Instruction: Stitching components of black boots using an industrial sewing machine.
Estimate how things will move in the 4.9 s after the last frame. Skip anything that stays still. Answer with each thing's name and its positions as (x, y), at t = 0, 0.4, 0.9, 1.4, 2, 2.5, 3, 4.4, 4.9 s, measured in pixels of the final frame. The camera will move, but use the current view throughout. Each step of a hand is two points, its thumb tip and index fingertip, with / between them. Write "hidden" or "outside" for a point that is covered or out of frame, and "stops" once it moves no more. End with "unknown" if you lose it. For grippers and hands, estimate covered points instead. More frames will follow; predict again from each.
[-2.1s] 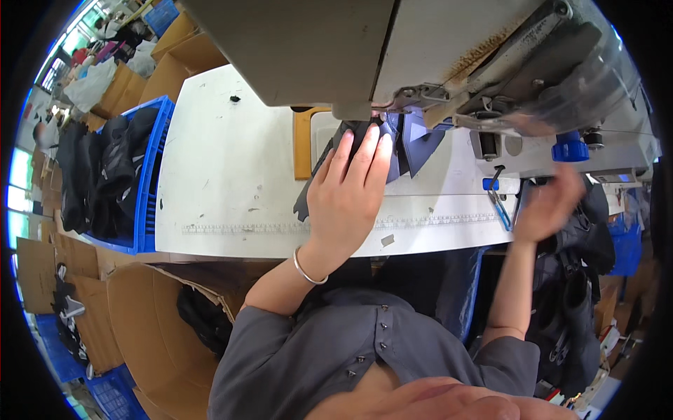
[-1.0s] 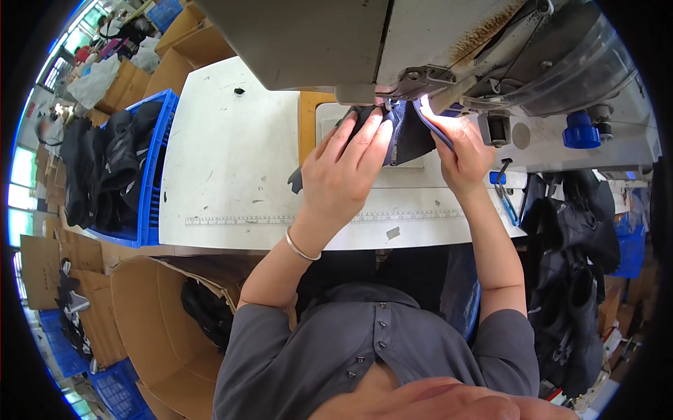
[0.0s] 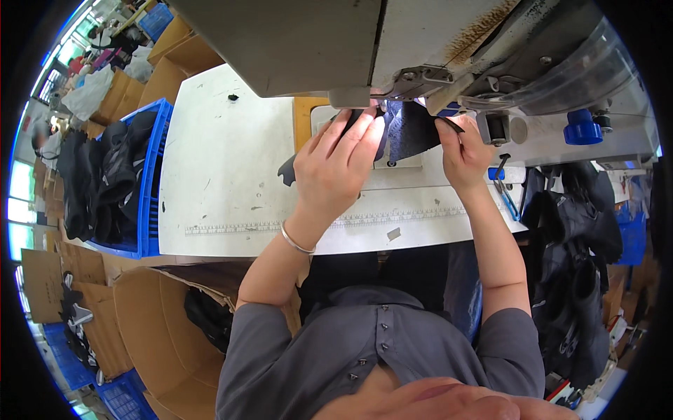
black boot upper: (397, 132) (397, 130) (397, 128) (393, 121) (347, 134) (235, 127) (225, 181) hidden hidden
black boot upper: hidden hidden hidden hidden hidden hidden hidden (601, 198) (652, 255)
left hand: (371, 140)/(375, 123) (359, 132)/(372, 120) (349, 131)/(369, 114) (359, 124)/(368, 110) (354, 94)/(361, 98) (270, 171)/(250, 153) (289, 232)/(256, 204) (370, 260)/(373, 239) (384, 256)/(386, 254)
right hand: (430, 123)/(439, 124) (427, 126)/(433, 120) (426, 124)/(438, 129) (434, 112)/(442, 119) (430, 103)/(430, 89) (382, 186)/(360, 188) (321, 209)/(304, 205) (591, 154)/(592, 156) unknown

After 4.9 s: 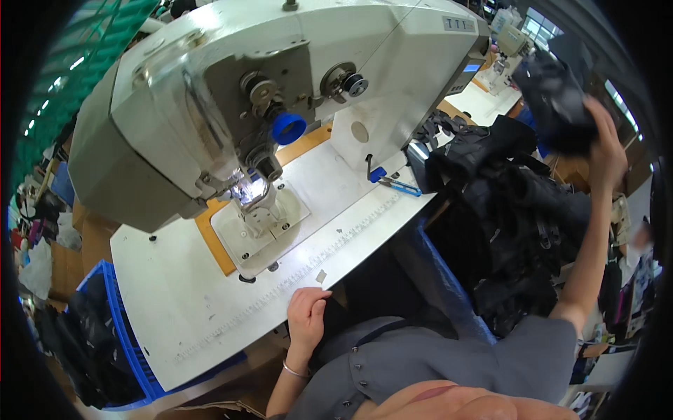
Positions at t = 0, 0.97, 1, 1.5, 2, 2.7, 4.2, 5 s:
black boot upper: (555, 103) (298, 317) (298, 316) (314, 309) (299, 315) (312, 322) (310, 318) (301, 318)
left hand: (322, 297)/(326, 295) (265, 273)/(258, 273) (265, 274)/(259, 273) (283, 284)/(269, 287) (293, 271)/(283, 276) (295, 278)/(287, 283) (295, 277)/(286, 276) (282, 261)/(282, 260)
right hand: (603, 138)/(590, 101) (324, 218)/(314, 213) (313, 213)/(303, 206) (319, 243)/(324, 229) (311, 272)/(328, 260) (320, 275)/(309, 261) (304, 260)/(317, 255) (295, 243)/(291, 237)

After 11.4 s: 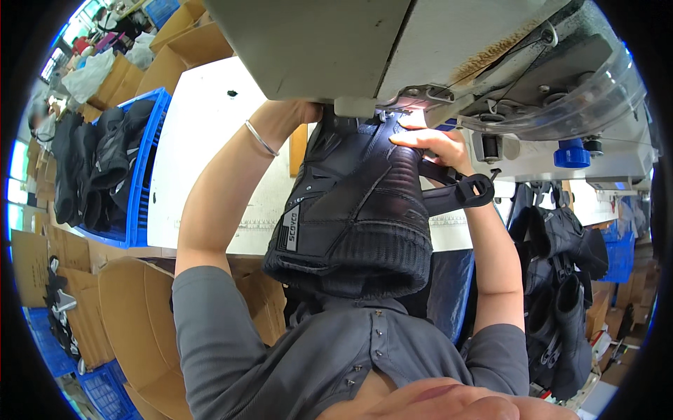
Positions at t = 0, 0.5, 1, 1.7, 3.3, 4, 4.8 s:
black boot upper: (355, 205) (365, 201) (372, 201) (435, 181) (423, 153) (427, 157) (426, 158)
right hand: (410, 154)/(408, 143) (409, 145)/(400, 133) (427, 156)/(418, 132) (489, 265)/(500, 230) (627, 166)/(621, 158) (649, 169)/(644, 164) (644, 166)/(642, 158)

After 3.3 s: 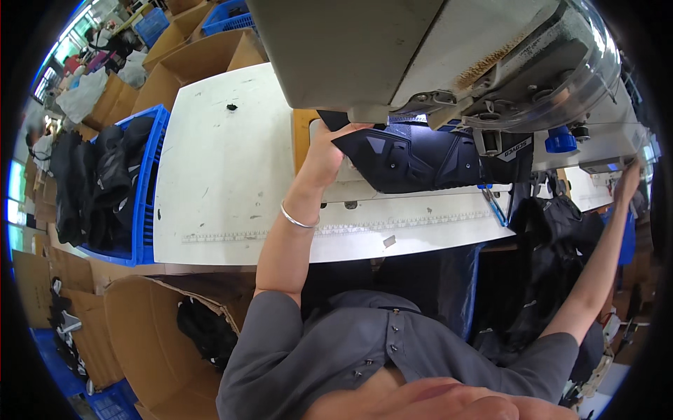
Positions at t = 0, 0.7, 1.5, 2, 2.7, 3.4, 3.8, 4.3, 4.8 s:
black boot upper: (431, 157) (435, 161) (434, 162) (435, 161) (435, 162) (400, 142) (408, 145) (400, 147) (402, 150)
left hand: (370, 125)/(378, 116) (372, 122)/(375, 108) (369, 123)/(375, 113) (364, 120)/(373, 113) (363, 119)/(374, 109) (370, 167)/(367, 166) (361, 163)/(381, 136) (363, 164)/(392, 141) (370, 167)/(390, 144)

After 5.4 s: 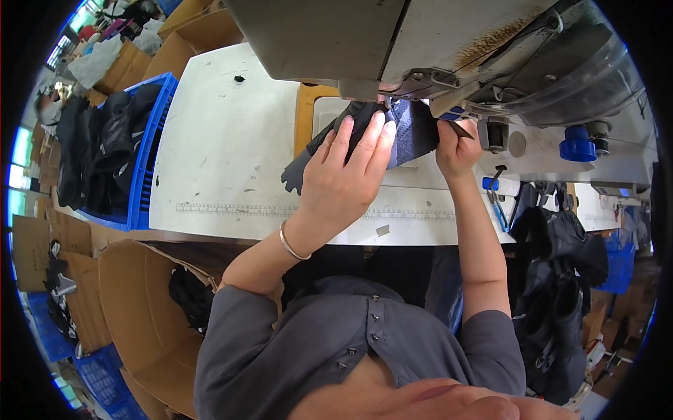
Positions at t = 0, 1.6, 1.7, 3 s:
black boot upper: (400, 134) (395, 131) (394, 130) (390, 120)
left hand: (370, 151)/(386, 127) (367, 138)/(379, 125) (366, 138)/(378, 125) (365, 131)/(377, 118)
right hand: (429, 122)/(438, 117) (426, 118)/(433, 120) (426, 119)/(433, 121) (434, 106)/(432, 120)

